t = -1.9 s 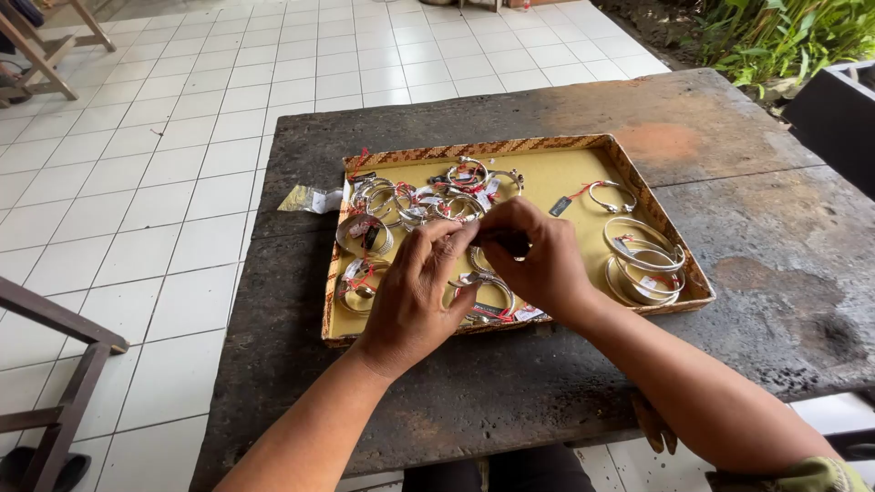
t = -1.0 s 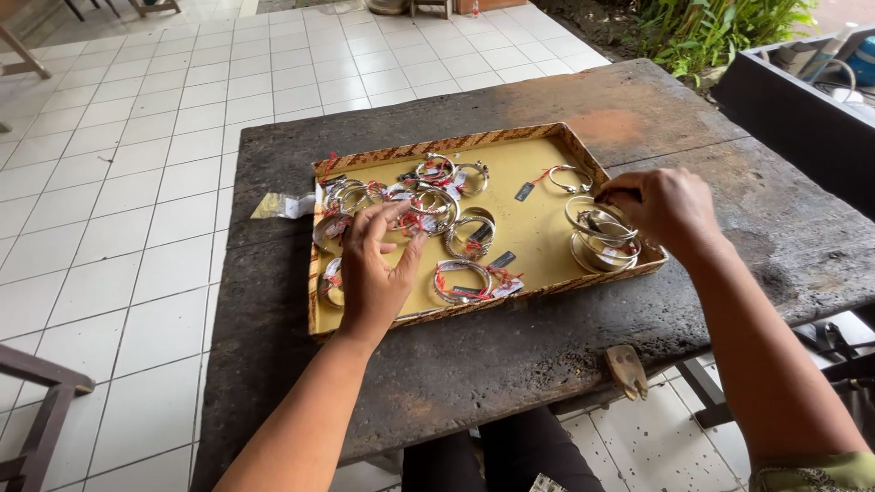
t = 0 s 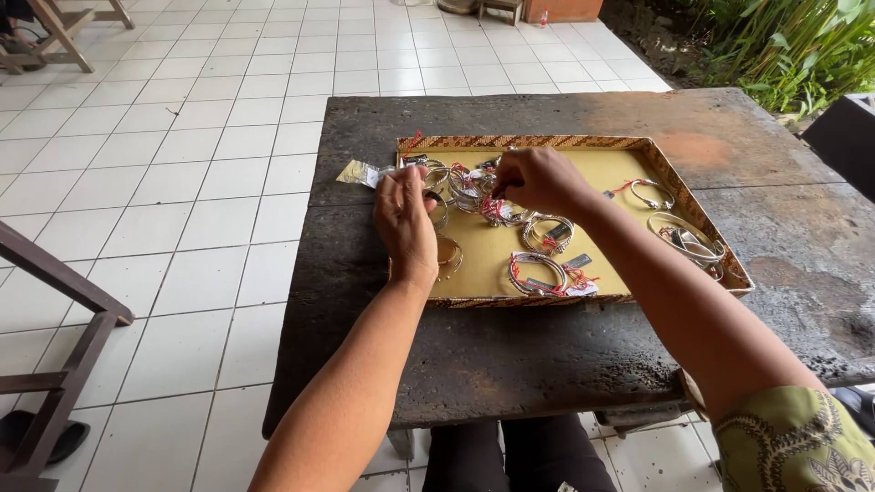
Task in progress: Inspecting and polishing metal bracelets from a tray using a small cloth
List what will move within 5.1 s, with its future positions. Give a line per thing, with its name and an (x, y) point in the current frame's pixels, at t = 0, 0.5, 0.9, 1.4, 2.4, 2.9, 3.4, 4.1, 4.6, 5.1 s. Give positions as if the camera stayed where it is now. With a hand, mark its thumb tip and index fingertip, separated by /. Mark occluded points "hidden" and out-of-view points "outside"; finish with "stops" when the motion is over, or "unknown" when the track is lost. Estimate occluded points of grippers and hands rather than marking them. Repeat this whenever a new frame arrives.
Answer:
wide patterned silver cuff bracelet: (433, 206) (415, 204) (455, 172) (500, 180) (518, 193) (524, 195) (534, 192) (555, 226) (523, 205) (518, 214)
small maroon polishing cloth: (506, 183) (430, 208) (482, 157) (549, 169) (551, 191) (521, 224) (522, 216) (546, 206) (517, 239) (514, 243)
left hand: (411, 165)/(423, 173) (373, 162)/(390, 167) (423, 164)/(432, 176) (501, 210)/(492, 202) (525, 218)/(522, 223) (534, 230)/(528, 235) (540, 226)/(538, 237) (552, 235)/(554, 242) (511, 199)/(516, 201) (502, 206)/(515, 201)
right hand: (506, 193)/(500, 183) (434, 210)/(433, 202) (480, 166)/(475, 155) (552, 172)/(548, 166) (563, 181)/(554, 186) (518, 229)/(521, 219) (525, 215)/(530, 213) (544, 204)/(543, 177) (519, 240)/(515, 223) (513, 244)/(515, 238)

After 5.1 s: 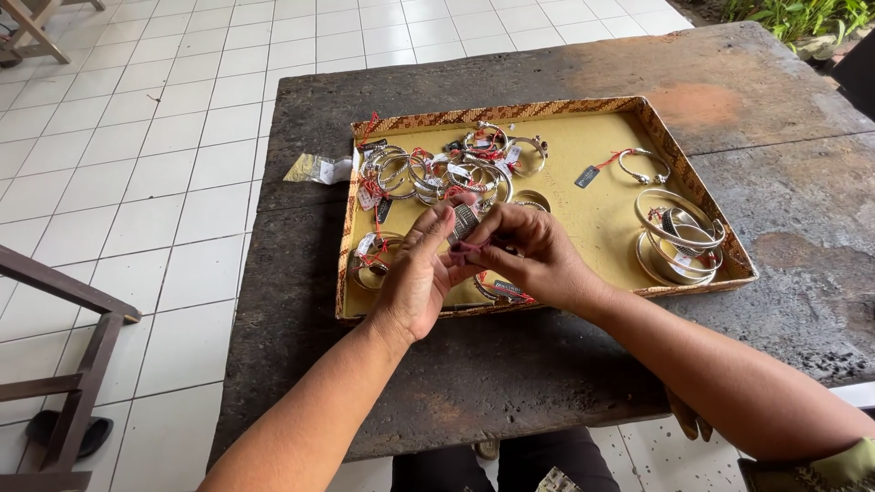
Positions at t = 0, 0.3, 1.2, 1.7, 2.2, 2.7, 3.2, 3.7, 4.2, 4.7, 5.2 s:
wide patterned silver cuff bracelet: (462, 223) (468, 233) (446, 226) (452, 230) (454, 234) (452, 235) (458, 242) (456, 238) (460, 238) stops
small maroon polishing cloth: (468, 250) (484, 219) (474, 225) (482, 216) (498, 247) (478, 245) (496, 244) (490, 251) (499, 253) (498, 240) (489, 229)
left hand: (449, 210)/(469, 200) (470, 224)/(480, 194) (495, 249)/(440, 182) (490, 246)/(449, 182) (486, 244)/(453, 184) (492, 254)/(460, 189) (497, 273)/(470, 197) (509, 270)/(475, 201) (506, 266)/(476, 201) (508, 267)/(484, 203) (505, 262)/(485, 207)
right hand: (466, 251)/(469, 244) (480, 220)/(484, 213) (470, 238)/(459, 225) (485, 208)/(490, 210) (481, 229)/(488, 227) (477, 249)/(482, 242) (486, 250)/(475, 236) (481, 256)/(482, 248) (475, 236)/(478, 226) (479, 221)/(480, 215) (467, 225)/(467, 216)

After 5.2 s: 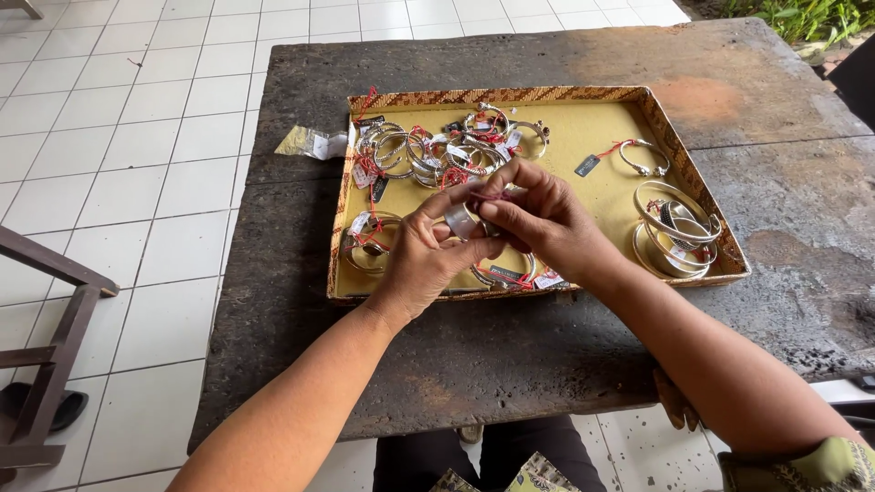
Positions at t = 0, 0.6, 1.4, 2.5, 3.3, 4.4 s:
wide patterned silver cuff bracelet: (468, 220) (467, 219) (469, 214) (462, 200) (461, 202) (467, 209)
small maroon polishing cloth: (494, 210) (491, 193) (506, 219) (493, 239) (478, 244) (485, 256)
left hand: (508, 245)/(489, 187) (515, 238)/(493, 178) (507, 243)/(484, 174) (490, 222)/(463, 167) (485, 222)/(461, 170) (496, 230)/(469, 171)
right hand: (472, 205)/(471, 196) (487, 190)/(488, 184) (494, 192)/(494, 175) (480, 216)/(487, 214) (474, 223)/(479, 219) (471, 230)/(466, 222)

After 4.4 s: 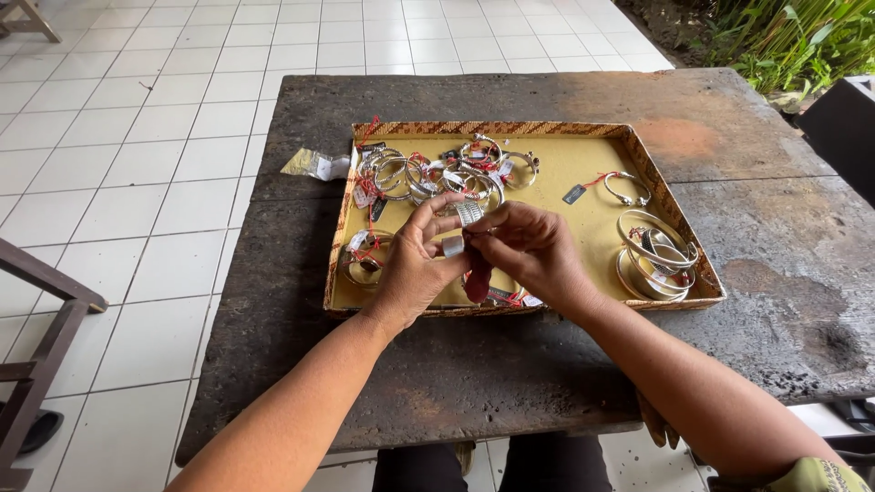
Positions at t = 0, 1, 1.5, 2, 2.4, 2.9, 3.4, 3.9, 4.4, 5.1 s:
wide patterned silver cuff bracelet: (462, 228) (460, 245) (460, 246) (458, 242) (453, 229) (451, 223) (453, 224) (456, 237) (462, 245) (452, 247)
small maroon polishing cloth: (477, 272) (491, 258) (489, 257) (494, 255) (485, 255) (477, 261) (479, 265) (486, 261) (493, 254) (480, 262)
left hand: (489, 248)/(464, 194) (490, 269)/(477, 213) (491, 269)/(474, 214) (493, 264)/(473, 209) (482, 247)/(460, 199) (482, 243)/(450, 198) (484, 246)/(451, 190) (494, 259)/(470, 200) (496, 269)/(474, 208) (491, 261)/(473, 198)
right hand: (465, 247)/(460, 239) (477, 229)/(470, 229) (479, 222)/(475, 215) (481, 225)/(476, 219) (477, 222)/(470, 219) (475, 231)/(468, 224) (470, 239)/(463, 237) (466, 225)/(469, 221) (474, 213)/(477, 207) (463, 234)/(462, 233)

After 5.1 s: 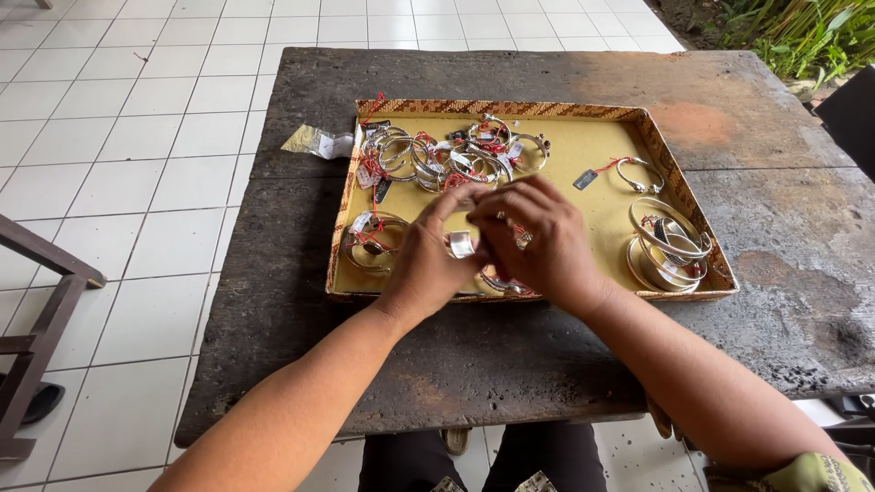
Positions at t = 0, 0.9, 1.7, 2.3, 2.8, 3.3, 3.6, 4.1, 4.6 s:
wide patterned silver cuff bracelet: (462, 232) (471, 223) (472, 219) (474, 221) (460, 216) (459, 223) (465, 231) (467, 240) (493, 239)
small maroon polishing cloth: (492, 249) (502, 242) (502, 241) (501, 242) (487, 257) (490, 263) (499, 263) (507, 255) (515, 247)
left hand: (502, 248)/(486, 182) (505, 250)/(480, 183) (503, 245)/(482, 181) (501, 248)/(479, 177) (489, 234)/(458, 176) (494, 244)/(467, 184) (500, 255)/(476, 190) (501, 262)/(482, 192) (504, 269)/(484, 201)
right hand: (475, 219)/(474, 218) (487, 196)/(490, 194) (492, 198)/(488, 192) (491, 197)/(492, 198) (467, 226)/(470, 225) (464, 232)/(467, 228) (473, 229)/(471, 226) (467, 248)/(469, 244) (492, 223)/(491, 217)

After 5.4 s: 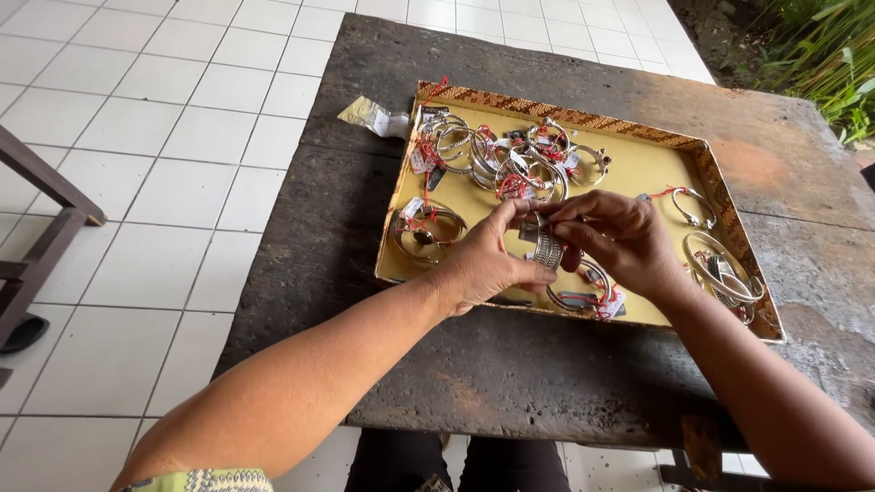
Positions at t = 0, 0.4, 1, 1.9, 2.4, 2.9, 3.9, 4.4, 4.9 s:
right hand: (555, 235)/(555, 228) (561, 236)/(558, 235) (553, 268)/(551, 263) (561, 246)/(559, 250) (567, 232)/(563, 229) (562, 261)/(562, 259) (552, 264)/(549, 262) (558, 257)/(557, 261) (559, 262)/(551, 266)

